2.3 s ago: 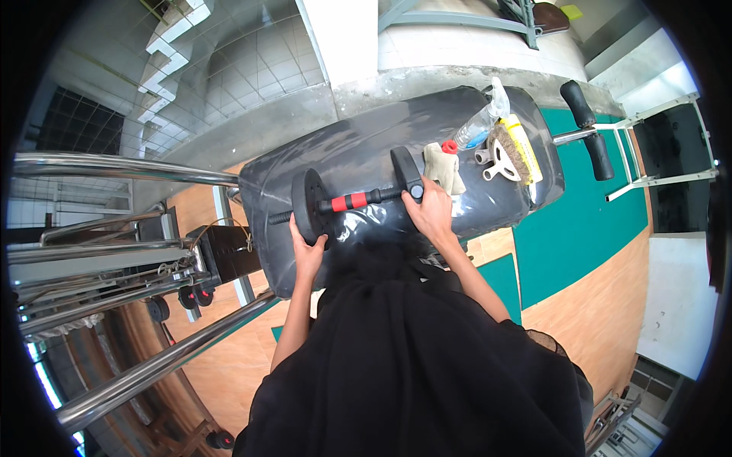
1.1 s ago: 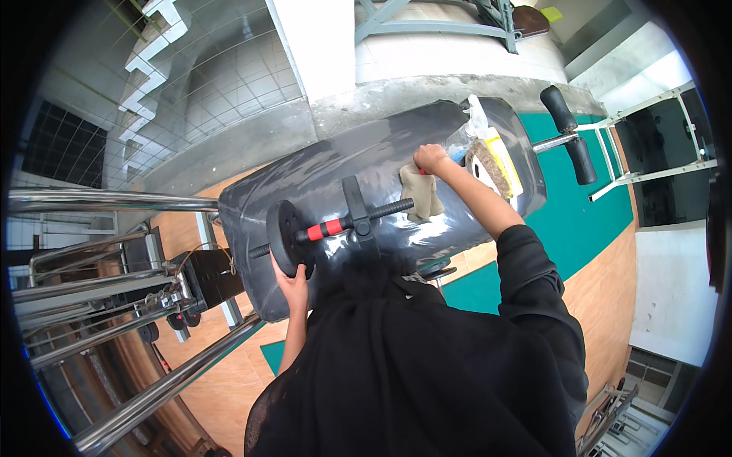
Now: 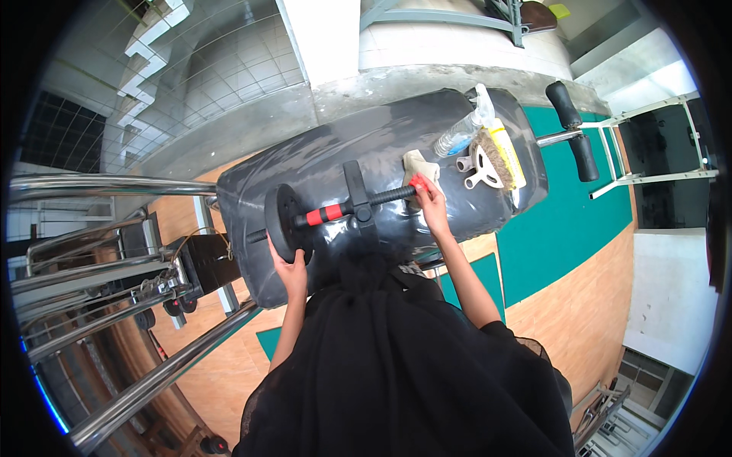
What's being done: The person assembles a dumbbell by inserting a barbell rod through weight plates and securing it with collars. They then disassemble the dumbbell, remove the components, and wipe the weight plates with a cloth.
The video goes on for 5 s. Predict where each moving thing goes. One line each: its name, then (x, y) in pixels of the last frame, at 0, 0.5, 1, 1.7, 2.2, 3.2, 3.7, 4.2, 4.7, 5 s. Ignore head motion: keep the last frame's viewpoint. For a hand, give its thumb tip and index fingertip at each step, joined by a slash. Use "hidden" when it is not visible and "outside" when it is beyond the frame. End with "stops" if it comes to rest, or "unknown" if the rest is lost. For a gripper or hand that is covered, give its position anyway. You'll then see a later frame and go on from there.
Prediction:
red screw collar: (419, 184) (415, 191) (412, 193) (400, 196) (390, 197) (375, 201) (374, 199) (376, 201) stops
left hand: (300, 252)/(270, 232) (301, 252)/(272, 232) (301, 252)/(273, 231) (301, 251)/(271, 231) (301, 250)/(271, 232) (301, 249)/(272, 233) (299, 245)/(270, 229) (307, 250)/(269, 224) (309, 252)/(289, 219) (311, 260)/(290, 228)
right hand: (416, 186)/(417, 172) (424, 192)/(417, 193) (434, 182)/(436, 174) (432, 190)/(426, 187) (420, 197)/(419, 197) (385, 216)/(380, 190) (375, 196)/(378, 187) (378, 193)/(382, 187) (378, 192)/(382, 189) (378, 194)/(384, 197)

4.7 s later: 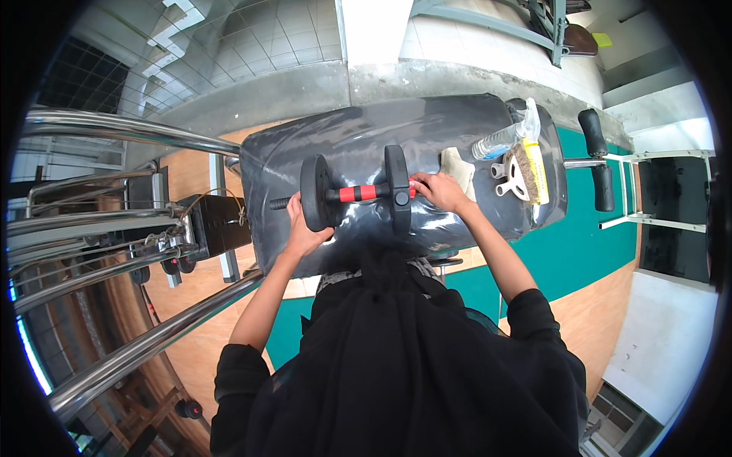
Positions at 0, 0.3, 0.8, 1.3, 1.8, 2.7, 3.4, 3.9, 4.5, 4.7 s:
black and red dumbbell with single plates: (358, 193) (358, 198) (362, 201) (373, 197) (354, 261) (268, 408) (192, 379) (170, 349) (196, 294) (202, 282)
left hand: (331, 231)/(315, 194) (331, 239)/(314, 203) (343, 248)/(311, 197) (324, 228)/(318, 201) (330, 302)/(322, 290) (291, 426)/(286, 423) (205, 400)/(202, 395) (169, 360)/(169, 353) (185, 296)/(187, 295) (190, 285)/(192, 283)
right hand: (411, 182)/(414, 180) (410, 184)/(413, 188) (415, 182)/(420, 191) (431, 186)/(440, 189) (387, 209)/(405, 205) (241, 381)/(253, 364) (182, 346)/(197, 338) (188, 339)/(196, 333) (221, 298)/(221, 293) (228, 284)/(228, 280)

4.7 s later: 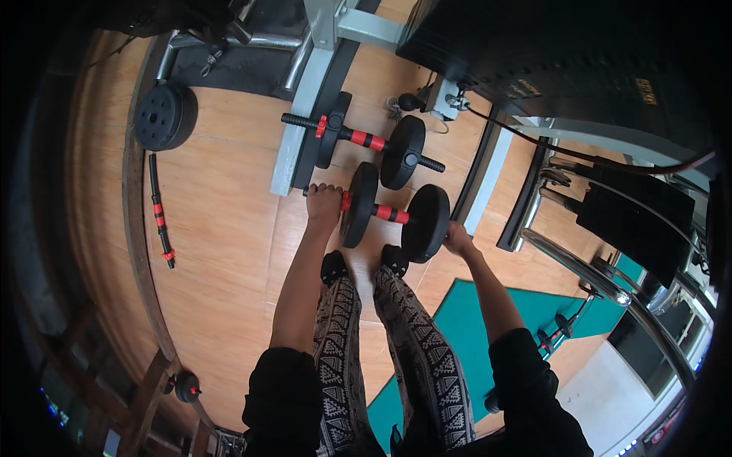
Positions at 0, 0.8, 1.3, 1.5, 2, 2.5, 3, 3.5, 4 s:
black and red dumbbell with single plates: (393, 215) (395, 200) stops
black and red dumbbell with double plates: (181, 385) (181, 385) (181, 385) (181, 385) (181, 385) (181, 385) (181, 385) (181, 385) (180, 367)
red screw collar: (193, 391) (193, 391) (193, 391) (193, 391) (193, 391) (193, 391) (193, 391) (193, 391) (201, 368)
black round weight plate: (189, 387) (189, 387) (189, 387) (189, 387) (189, 387) (189, 387) (189, 387) (189, 387) (197, 367)
black round weight plate: hidden hidden hidden hidden (184, 389) (184, 389) (184, 389) (184, 389) (189, 368)
left hand: (332, 202)/(335, 197) (345, 210)/(342, 185) (347, 328)/(340, 314) (352, 383)/(343, 374) (357, 425)/(343, 416) (344, 438)/(341, 432) (325, 431)/(323, 423) (228, 409)/(228, 403) (200, 367)/(204, 365)
right hand: (437, 235)/(436, 228) (440, 226)/(445, 209) (438, 274)/(452, 247) (445, 326)/(447, 299) (448, 289)/(452, 284) (257, 417)/(257, 409) (231, 397)/(232, 389) (184, 382)/(184, 376) (174, 368)/(174, 360)

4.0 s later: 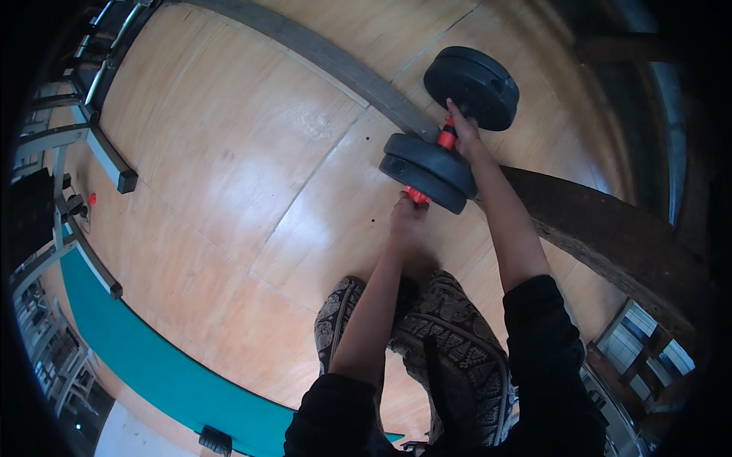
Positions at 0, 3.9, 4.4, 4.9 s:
black and red dumbbell with double plates: (447, 136) outside outside outside
red screw collar: (417, 195) outside outside outside
black round weight plate: (422, 183) outside outside outside
black round weight plate: (431, 160) outside outside outside
right hand: (444, 100)/(448, 111) outside outside outside

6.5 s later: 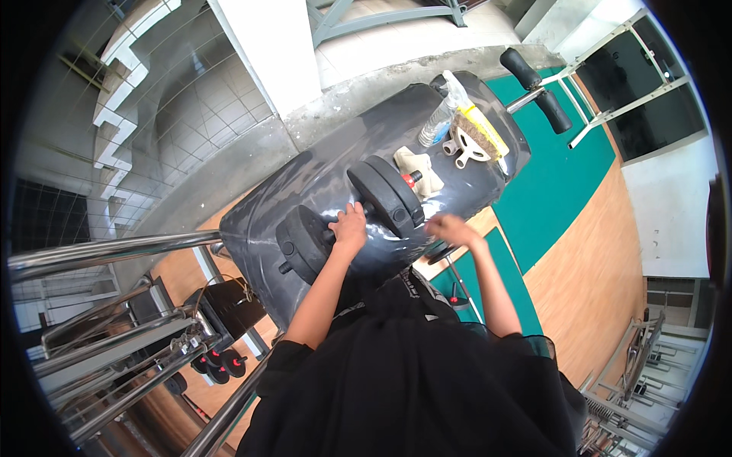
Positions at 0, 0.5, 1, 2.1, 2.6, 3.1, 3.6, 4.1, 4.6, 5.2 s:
red screw collar: (408, 182) (398, 183) (405, 184) (413, 177) (414, 177) (418, 173) (415, 134) (412, 136) stops
black round weight plate: (396, 191) (382, 197) (384, 197) (388, 194) (387, 195) (386, 196) (387, 196) (390, 195) (393, 189) (397, 183)
black round weight plate: (381, 200) (367, 206) (369, 207) (374, 205) stops
left hand: (357, 232)/(356, 211) (349, 238)/(348, 214) (348, 237)/(347, 214) (351, 236)/(350, 212) (352, 237)/(349, 211) (351, 237)/(349, 212) (351, 237)/(349, 212) (353, 237)/(351, 211) (359, 233)/(351, 211) (364, 225)/(342, 224)
right hand: (422, 229)/(425, 225) (403, 194)/(393, 181) (395, 165)/(406, 170) (414, 184)/(409, 168) (413, 177)/(412, 168) (420, 183)/(414, 167) (416, 139)/(407, 131) (401, 141)/(397, 138) (401, 216)/(404, 188) (405, 203)/(415, 183)

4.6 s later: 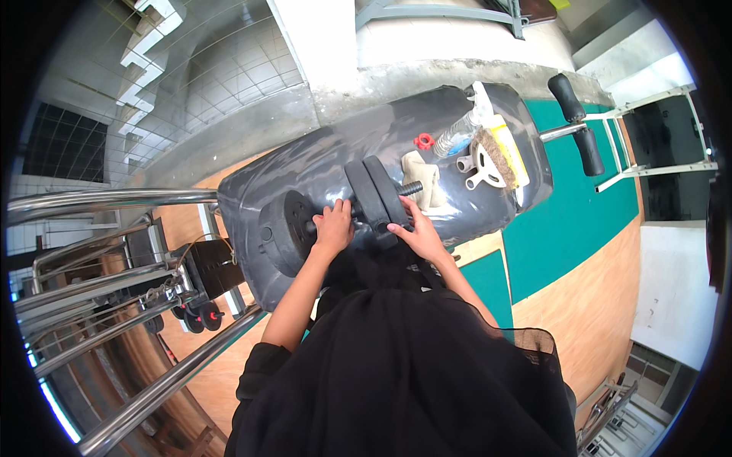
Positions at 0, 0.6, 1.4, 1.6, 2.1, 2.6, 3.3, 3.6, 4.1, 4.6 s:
black and red dumbbell with double plates: (335, 219) (333, 214) (332, 229) (333, 232) (339, 239) stops
black round weight plate: (388, 194) (394, 189) (439, 209) (467, 214) (393, 135) (345, 165) (339, 166) stops
black round weight plate: (369, 202) (370, 200) (373, 218) (375, 222) (384, 227) (386, 229) (381, 228) (377, 219) (388, 225) (386, 221)
left hand: (348, 228)/(345, 204) (354, 222)/(334, 215) (349, 235)/(339, 230) (349, 238)/(340, 233) (351, 243)/(343, 239) (353, 245)/(345, 241) (350, 242)/(344, 238) (350, 242)/(344, 237) (352, 245)/(347, 238) (352, 247)/(345, 240)
right hand: (389, 224)/(401, 195) (398, 211)/(414, 192) (448, 225)/(465, 213) (480, 232)/(494, 221) (404, 140)/(415, 131) (362, 164)/(367, 165) (361, 174)/(391, 160) (371, 242)/(391, 206) (383, 243)/(407, 217) (383, 242)/(404, 212)

